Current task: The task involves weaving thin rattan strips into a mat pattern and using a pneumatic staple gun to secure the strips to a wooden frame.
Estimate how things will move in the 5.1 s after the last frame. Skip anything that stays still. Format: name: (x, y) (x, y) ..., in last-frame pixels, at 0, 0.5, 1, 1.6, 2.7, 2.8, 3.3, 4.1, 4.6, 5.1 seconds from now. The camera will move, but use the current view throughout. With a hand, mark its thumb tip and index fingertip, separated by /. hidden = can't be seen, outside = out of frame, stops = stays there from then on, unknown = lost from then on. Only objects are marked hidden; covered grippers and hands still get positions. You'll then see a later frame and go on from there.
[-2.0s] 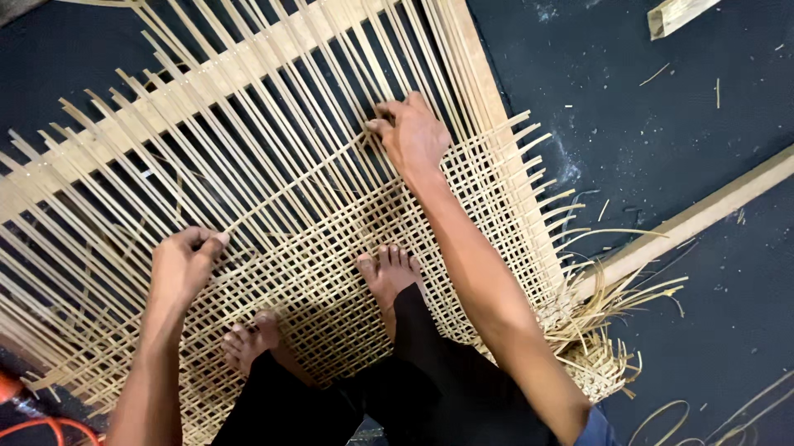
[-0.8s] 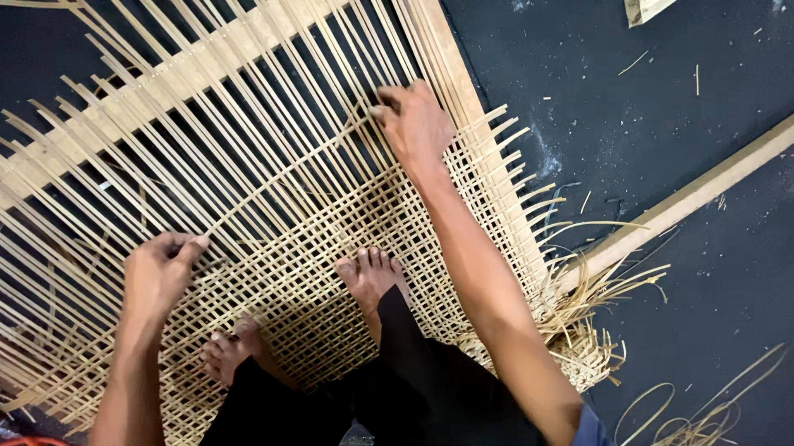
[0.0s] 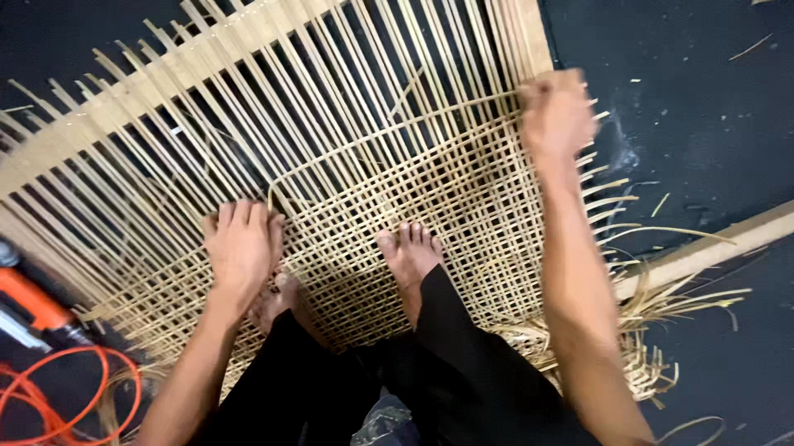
thin rattan strip: (335, 151) (369, 148) (411, 135) (451, 89) (441, 102) (442, 101) (453, 95) (503, 106) (476, 92) (477, 94)
left hand: (281, 219)/(267, 216) (340, 200)/(336, 159) (427, 167)/(414, 156) (476, 97)/(475, 109) (461, 108)/(458, 107) (461, 105)/(459, 105) (474, 101)/(469, 102) (525, 100)/(542, 76) (513, 94)/(515, 108) (510, 90)/(509, 108)
right hand: (527, 93)/(528, 95) (593, 83)/(600, 92) (593, 69)/(602, 86) (500, 56)/(508, 66) (479, 72)/(482, 53) (481, 68)/(485, 61) (496, 63)/(497, 47) (585, 61)/(609, 75) (545, 94)/(531, 84) (540, 95)/(533, 76)

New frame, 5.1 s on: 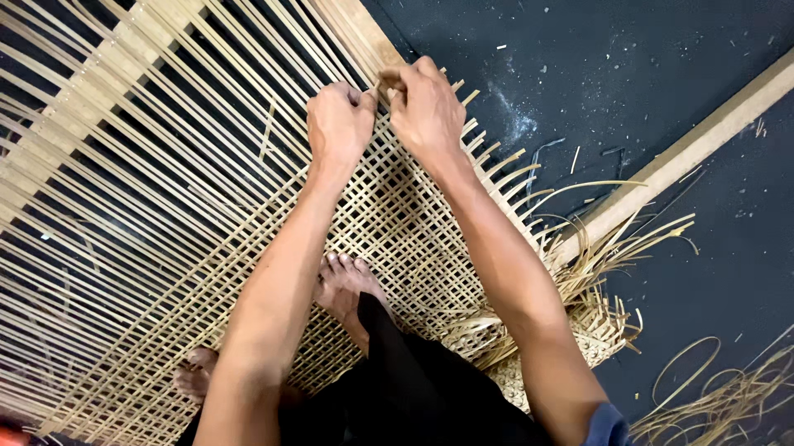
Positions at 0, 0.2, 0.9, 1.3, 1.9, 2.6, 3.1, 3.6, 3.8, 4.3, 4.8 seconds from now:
thin rattan strip: (375, 92) (383, 83) (373, 117) (284, 195) (271, 220) (279, 206) stops
orange pneumatic staple gun: hidden hidden hidden hidden hidden outside outside outside outside (166, 238) (460, 205)
orange air hose: outside outside outside outside outside outside outside outside outside (118, 400) (80, 270)
small rattan spacer piece: hidden hidden hidden hidden hidden outside outside outside outside outside (331, 137)
left hand: (365, 97)/(370, 115) (371, 93)/(377, 103) (333, 156)/(349, 151) (338, 191)/(343, 159) (317, 287)/(315, 269) outside outside outside outside outside/(7, 417) (323, 175)/(336, 161)
right hand: (397, 93)/(385, 74) (391, 79)/(398, 75) (424, 77)/(408, 74) (379, 129)/(364, 136) (340, 173)/(342, 164) outside outside outside outside (195, 260)/(204, 225) (463, 217)/(471, 200)

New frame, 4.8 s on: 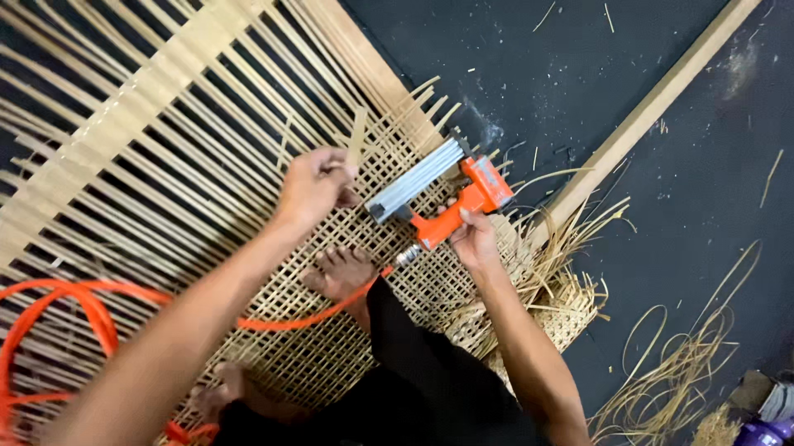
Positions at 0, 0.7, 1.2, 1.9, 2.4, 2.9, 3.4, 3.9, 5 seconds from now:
thin rattan strip: (254, 242) (254, 242) (263, 222) (274, 213) (279, 208) stops
orange pneumatic staple gun: (453, 198) (461, 169) stops
orange air hose: (87, 297) (118, 298) stops
small rattan spacer piece: (356, 139) (464, 96) (425, 81) (413, 87) (415, 90) (411, 89) (416, 84) (435, 91) (414, 83)
left hand: (351, 171)/(357, 161) (423, 144)/(419, 133) (396, 89)/(397, 93) (385, 125)/(385, 105) (388, 143)/(392, 117) (391, 142)/(393, 117) (397, 148)/(394, 120) (399, 147)/(394, 116) (405, 151)/(396, 123)
right hand: (456, 209)/(459, 195) (455, 111)/(451, 114) (438, 84)/(440, 81) (423, 80)/(417, 81) (422, 80)/(416, 81) (418, 85)/(413, 77) (427, 76)/(424, 73) (444, 81)/(442, 78) (426, 77)/(423, 79)

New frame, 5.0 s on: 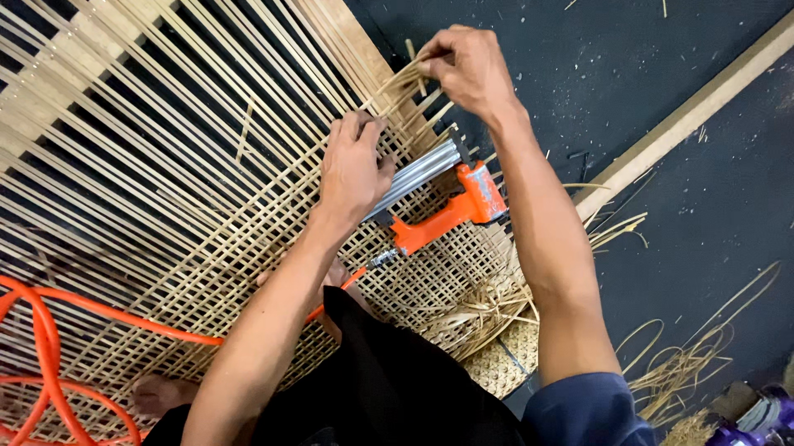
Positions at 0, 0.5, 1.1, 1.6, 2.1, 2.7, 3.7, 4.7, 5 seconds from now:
orange pneumatic staple gun: (440, 201) (440, 201) (440, 201) (440, 201) (440, 201) (440, 201) (440, 201) (488, 162) (443, 135)
orange air hose: (43, 310) (43, 310) (43, 310) (43, 310) (43, 310) (43, 310) (43, 310) (79, 317) (79, 316)
left hand: (391, 157)/(383, 122) (392, 159)/(383, 124) (392, 160)/(384, 129) (392, 159)/(383, 133) (399, 165)/(380, 135) (371, 110)/(374, 90) (371, 95)/(378, 84) (367, 91)/(373, 85) (377, 87)/(373, 89)
right hand: (425, 69)/(421, 70) (424, 69)/(408, 68) (434, 64)/(406, 68) (416, 74)/(406, 56) (407, 62)/(418, 73) (417, 51)/(433, 67) (422, 50)/(432, 59) (517, 185)/(470, 187) (489, 115)/(432, 180)

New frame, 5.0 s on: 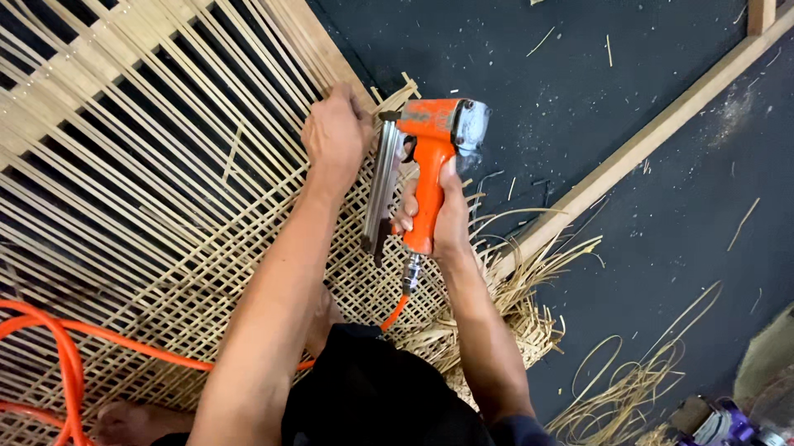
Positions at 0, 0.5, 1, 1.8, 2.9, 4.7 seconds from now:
thin rattan strip: (261, 202) (259, 201) (261, 201) (171, 270) stops
orange pneumatic staple gun: (424, 167) (421, 156) (417, 153) outside outside outside
orange air hose: (62, 334) (61, 332) (54, 344) outside hidden outside
left hand: (362, 118)/(358, 119) (358, 118)/(355, 118) (357, 116)/(354, 121) (199, 366)/(189, 357) outside unknown
right hand: (464, 151)/(413, 206) (455, 143)/(401, 182) (438, 147)/(402, 153) outside outside outside

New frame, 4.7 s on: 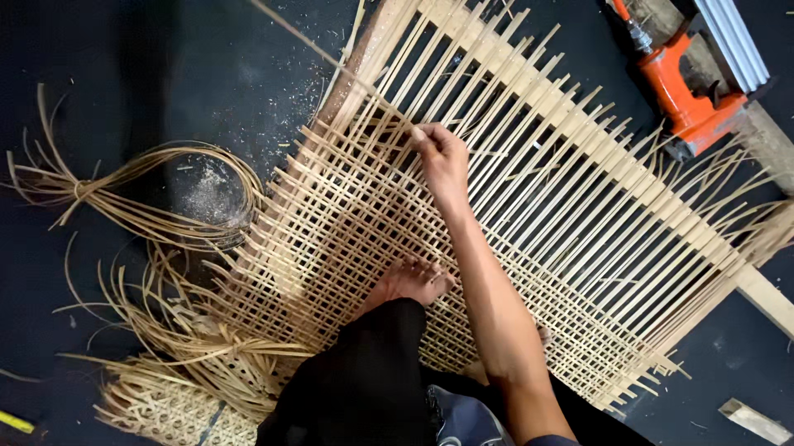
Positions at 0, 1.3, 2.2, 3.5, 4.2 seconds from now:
thin rattan strip: (329, 59) (112, 7) (130, 5) (144, 11) (150, 13)
right hand: (413, 133)/(405, 135) (338, 152)/(350, 128) (341, 147)/(343, 124) (336, 159)/(353, 131) (328, 184)/(352, 141)

